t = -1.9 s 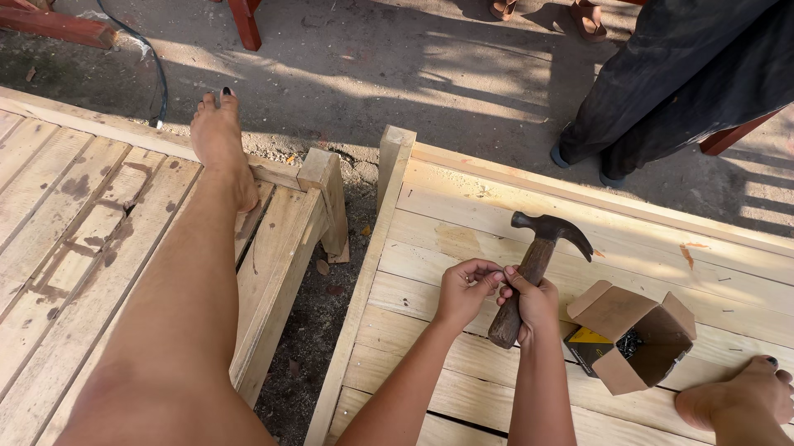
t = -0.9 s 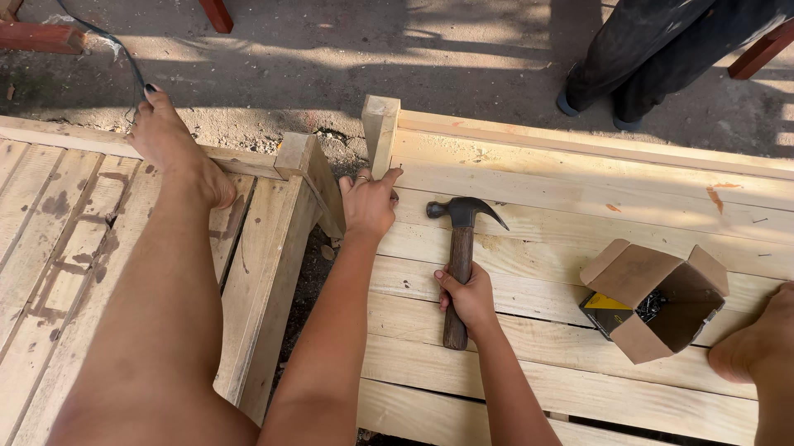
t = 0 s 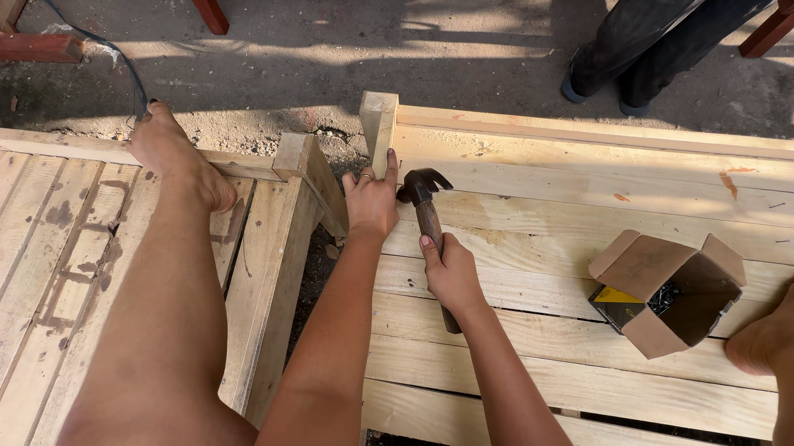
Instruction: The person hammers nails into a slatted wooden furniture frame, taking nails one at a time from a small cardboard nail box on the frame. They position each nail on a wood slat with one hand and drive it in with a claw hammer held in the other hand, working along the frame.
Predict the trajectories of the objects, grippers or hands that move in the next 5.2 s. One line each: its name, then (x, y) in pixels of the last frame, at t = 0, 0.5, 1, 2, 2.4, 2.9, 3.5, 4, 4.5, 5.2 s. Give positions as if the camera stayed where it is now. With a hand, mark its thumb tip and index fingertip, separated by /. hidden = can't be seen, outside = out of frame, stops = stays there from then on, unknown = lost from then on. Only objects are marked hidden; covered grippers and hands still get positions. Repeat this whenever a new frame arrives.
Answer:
claw hammer with wooden handle: (431, 229) (441, 226) (433, 214) (784, 262) (755, 244) (536, 259) (466, 305) (461, 306) (444, 293) (426, 261)
small metal nail: hidden hidden hidden hidden hidden (400, 246) (380, 225) (388, 222) stops
left hand: (386, 200)/(389, 151) (390, 200)/(393, 157) (369, 194)/(362, 161) (237, 188)/(155, 103) (129, 112)/(118, 139) (403, 248)/(395, 238) (380, 224)/(378, 222) (391, 227)/(392, 224) (388, 233)/(391, 230) (386, 233)/(389, 228)
right hand: (423, 237)/(431, 256) (433, 232)/(437, 254) (420, 229)/(430, 249) (739, 280)/(744, 288) (707, 260)/(713, 264) (508, 268)/(507, 269) (448, 320)/(450, 320) (442, 321)/(446, 321) (424, 310)/(433, 309) (415, 263)/(424, 283)

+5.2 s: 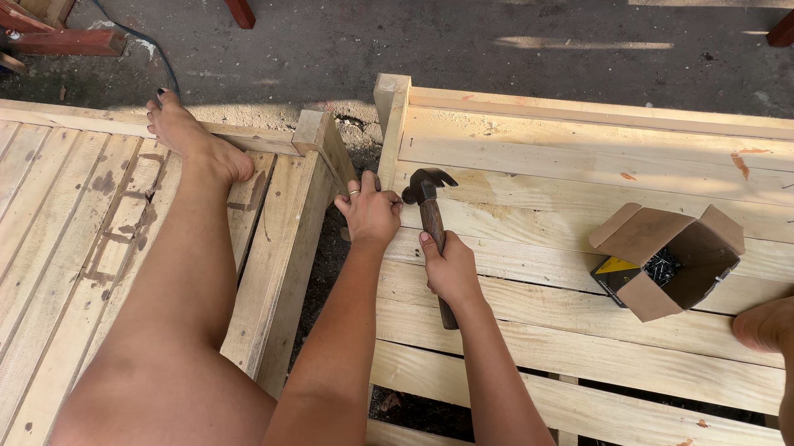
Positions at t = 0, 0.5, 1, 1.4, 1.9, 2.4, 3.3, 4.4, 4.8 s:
claw hammer with wooden handle: (433, 232) (450, 243) (448, 243) (448, 243) (448, 243) (445, 243) (432, 238) (422, 237) (534, 221)
small metal nail: (401, 203) (409, 199) (388, 192) (400, 204) stops
left hand: (396, 210)/(399, 205) (401, 202)/(399, 204) (388, 192)/(387, 183) (395, 210)/(394, 208) (392, 207)/(391, 209) (397, 213)/(397, 211) (399, 213)/(396, 212) (367, 198)/(360, 170) (452, 184)/(459, 167)
right hand: (422, 233)/(430, 254) (441, 242)/(440, 259) (439, 242)/(436, 257) (437, 241)/(435, 257) (438, 242)/(435, 256) (433, 242)/(433, 258) (420, 242)/(429, 257) (411, 245)/(423, 259) (520, 225)/(518, 248)

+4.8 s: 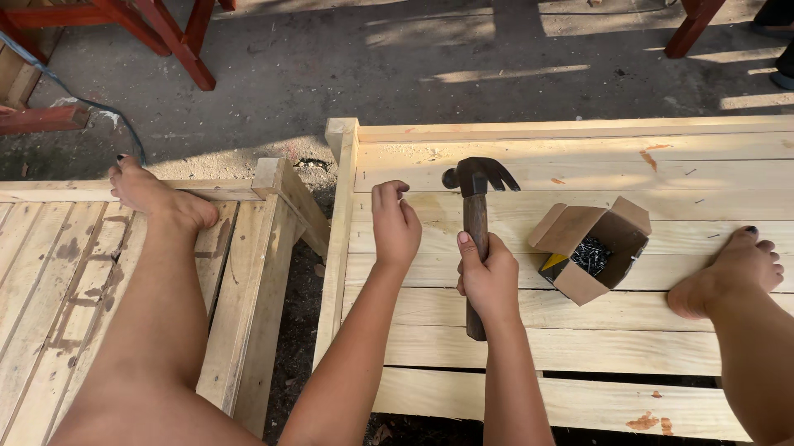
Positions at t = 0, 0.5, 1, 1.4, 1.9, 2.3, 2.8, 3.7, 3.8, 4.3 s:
claw hammer with wooden handle: (475, 230) (693, 263) (647, 254) (659, 265) (651, 261) (595, 237) (480, 232) (446, 254) (445, 257) (424, 264)
small metal nail: hidden hidden hidden hidden hidden (534, 262) (437, 255) (353, 260) stops
left hand: (403, 207)/(406, 191) (585, 267)/(589, 270) (578, 272)/(575, 269) (581, 272)/(580, 269) (589, 265)/(590, 263) (530, 265)/(531, 253) (435, 249)/(422, 236) (355, 263)/(348, 260) (359, 268)/(354, 266) (356, 269)/(353, 266)
right hand: (463, 235)/(467, 257) (645, 269)/(653, 275) (613, 267)/(616, 268) (622, 273)/(627, 274) (613, 270)/(618, 273) (553, 246)/(562, 248) (445, 250)/(459, 241) (418, 265)/(433, 263) (418, 270)/(432, 267) (398, 281)/(413, 275)

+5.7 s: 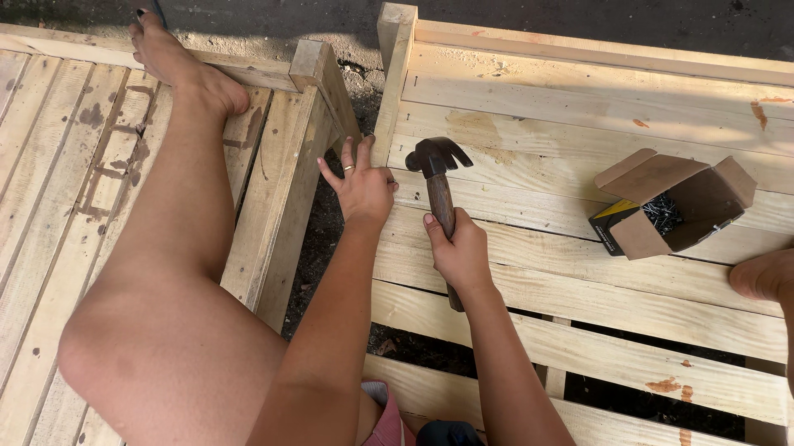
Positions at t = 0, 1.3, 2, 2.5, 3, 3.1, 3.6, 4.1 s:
claw hammer with wooden handle: (442, 208) (456, 193) (420, 221) (676, 190) (778, 240) (761, 233) (737, 231) (741, 244)
left hand: (395, 190)/(393, 189) (369, 180)/(376, 158) (346, 169)/(339, 146) (577, 168)/(598, 152) (640, 222)/(645, 214) (640, 221)/(641, 217) (674, 222)/(668, 227) (663, 218)/(668, 222)
right hand: (425, 216)/(437, 233) (436, 206)/(445, 225) (410, 225)/(422, 238) (641, 195)/(643, 216) (746, 237)/(735, 256) (729, 230)/(717, 251) (708, 226)/(696, 243) (714, 240)/(703, 255)

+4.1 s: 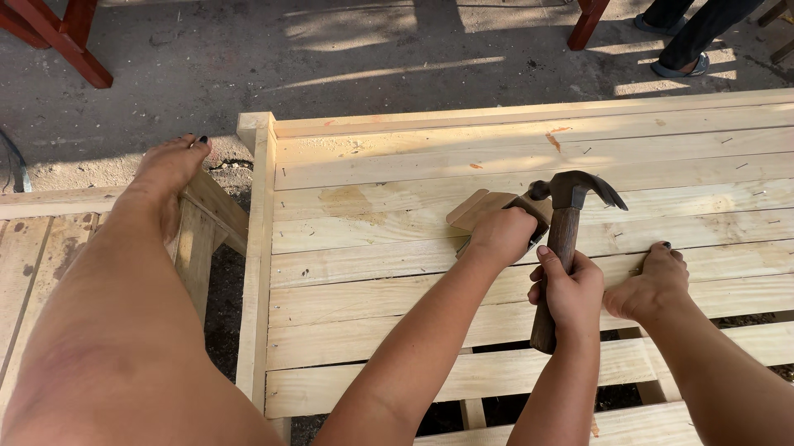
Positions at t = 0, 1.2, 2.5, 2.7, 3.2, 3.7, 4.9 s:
claw hammer with wooden handle: (560, 245) (606, 247) (478, 235) stops
small cardboard nail box: (499, 219) (570, 219) stops
small metal nail: hidden (439, 220) (384, 206) (382, 188) (429, 171) (413, 165) (427, 164)
left hand: (516, 236)/(521, 237) (440, 220)/(443, 217) (389, 208)/(387, 205) (377, 189)/(376, 188) (427, 169)/(426, 172) (415, 166)/(411, 166) (432, 163)/(429, 165)
right hand: (542, 247)/(541, 261) (568, 239)/(574, 244) (460, 238)/(462, 246) (463, 242)/(467, 249) stops

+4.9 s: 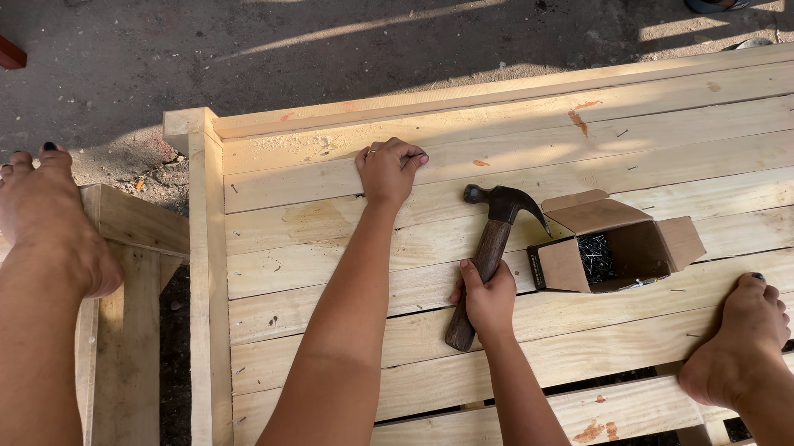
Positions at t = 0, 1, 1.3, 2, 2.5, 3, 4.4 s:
claw hammer with wooden handle: (488, 255) (474, 198) (492, 185) (470, 189) (549, 208) (697, 301) (687, 289)
left hand: (425, 157)/(421, 159) (433, 168)/(422, 163) (415, 180)/(413, 170) (411, 180)/(417, 169) (450, 166)/(456, 155) (571, 255)/(566, 256) (592, 245)/(611, 235)
right hand: (464, 261)/(470, 269) (455, 201)/(471, 221) (466, 196)/(479, 214) (449, 201)/(467, 213) (528, 207)/(527, 230) (680, 288)/(665, 306) (665, 276)/(650, 292)

